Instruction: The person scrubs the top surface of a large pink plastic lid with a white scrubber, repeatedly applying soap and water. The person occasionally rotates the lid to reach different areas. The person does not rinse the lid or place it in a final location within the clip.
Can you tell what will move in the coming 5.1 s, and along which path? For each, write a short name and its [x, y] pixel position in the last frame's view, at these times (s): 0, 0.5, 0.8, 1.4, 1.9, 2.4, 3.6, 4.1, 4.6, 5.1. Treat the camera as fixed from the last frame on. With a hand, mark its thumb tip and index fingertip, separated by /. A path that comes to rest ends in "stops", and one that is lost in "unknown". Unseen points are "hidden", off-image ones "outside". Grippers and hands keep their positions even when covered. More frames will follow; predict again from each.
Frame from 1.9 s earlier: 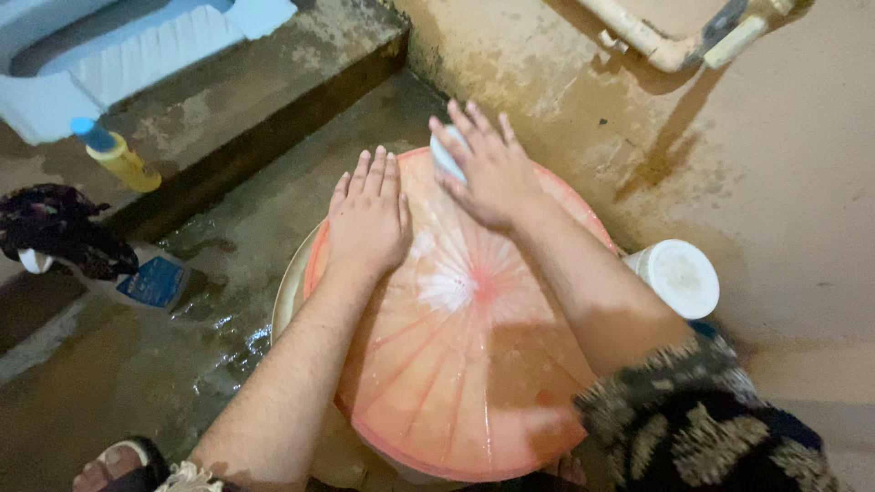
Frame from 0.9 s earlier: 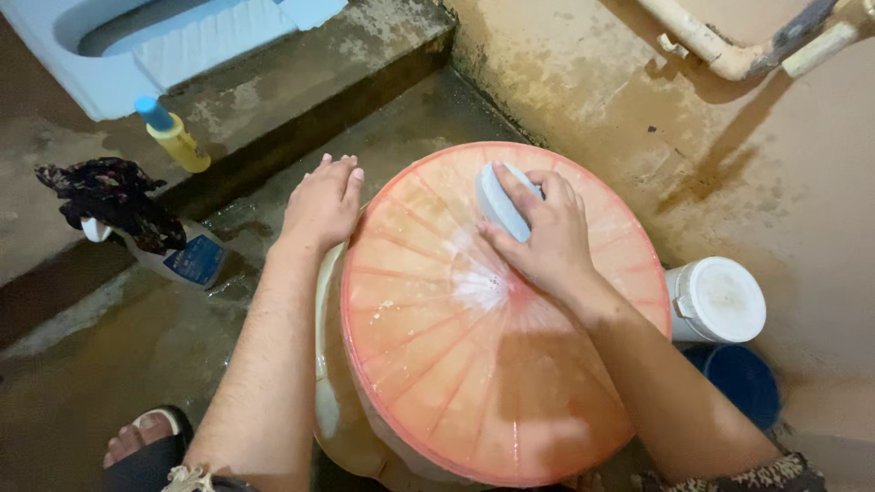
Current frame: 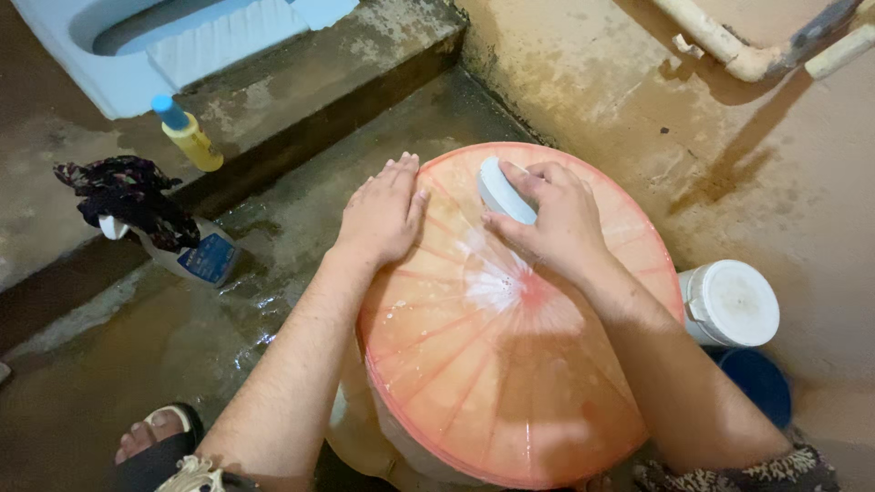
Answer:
white oval scrubber: [507, 194] [507, 223] [509, 228] [476, 187] [459, 178] [483, 212] [450, 143] [496, 210] [451, 140] [485, 205]
right hand: [493, 222]/[505, 169] [500, 258]/[495, 204] [497, 260]/[494, 206] [467, 219]/[463, 165] [448, 209]/[444, 154] [475, 245]/[464, 193] [434, 174]/[439, 119] [483, 240]/[483, 184] [434, 170]/[441, 111] [476, 237]/[476, 179]

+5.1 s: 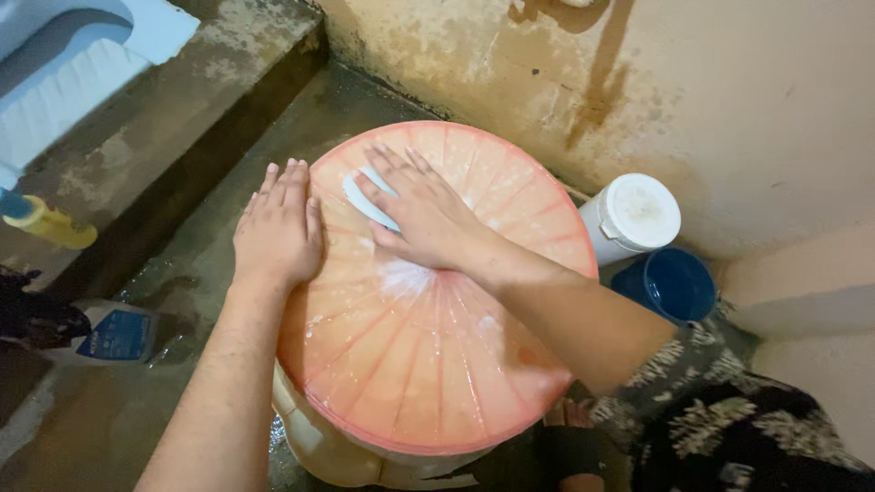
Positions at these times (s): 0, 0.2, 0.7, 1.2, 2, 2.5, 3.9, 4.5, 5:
white oval scrubber: [375, 197] [339, 164] [338, 174] [316, 147] [357, 145] [348, 127] [330, 181] [320, 136] [301, 155]
right hand: [377, 231]/[357, 174] [335, 193]/[320, 137] [338, 208]/[319, 149] [300, 176]/[287, 119] [341, 177]/[331, 120] [332, 153]/[328, 94] [326, 214]/[313, 154] [312, 169]/[299, 108] [299, 186]/[277, 125]

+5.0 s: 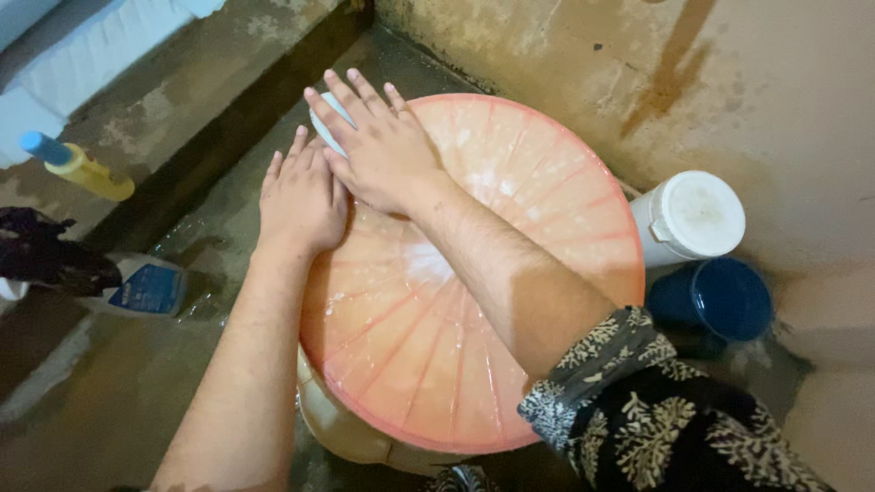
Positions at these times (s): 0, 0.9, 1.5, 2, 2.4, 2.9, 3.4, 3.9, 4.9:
white oval scrubber: [335, 123] [357, 105] [358, 121] [424, 213] [362, 119] [409, 209] [416, 124] [427, 203] [422, 97]
right hand: [331, 156]/[313, 90] [348, 135]/[336, 71] [351, 153]/[336, 88] [428, 248]/[394, 189] [346, 148]/[335, 86] [408, 240]/[391, 180] [406, 155]/[393, 99] [427, 235]/[401, 187] [404, 123]/[415, 76]

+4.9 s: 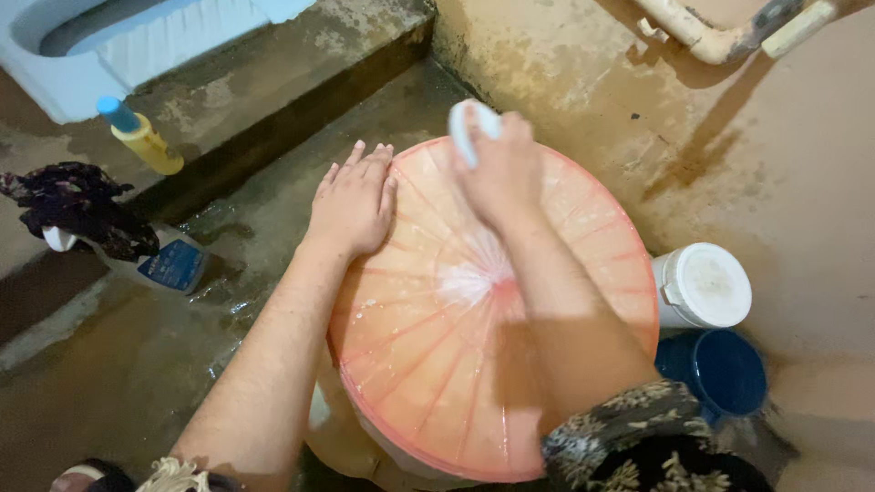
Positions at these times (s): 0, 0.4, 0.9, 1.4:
white oval scrubber: [474, 133] [441, 133] [542, 153] [605, 210]
left hand: [391, 180]/[385, 150] [390, 180]/[386, 149] [402, 181]/[393, 142] [426, 179]/[414, 138]
right hand: [454, 154]/[470, 113] [414, 158]/[434, 111] [512, 168]/[538, 125] [570, 213]/[618, 186]

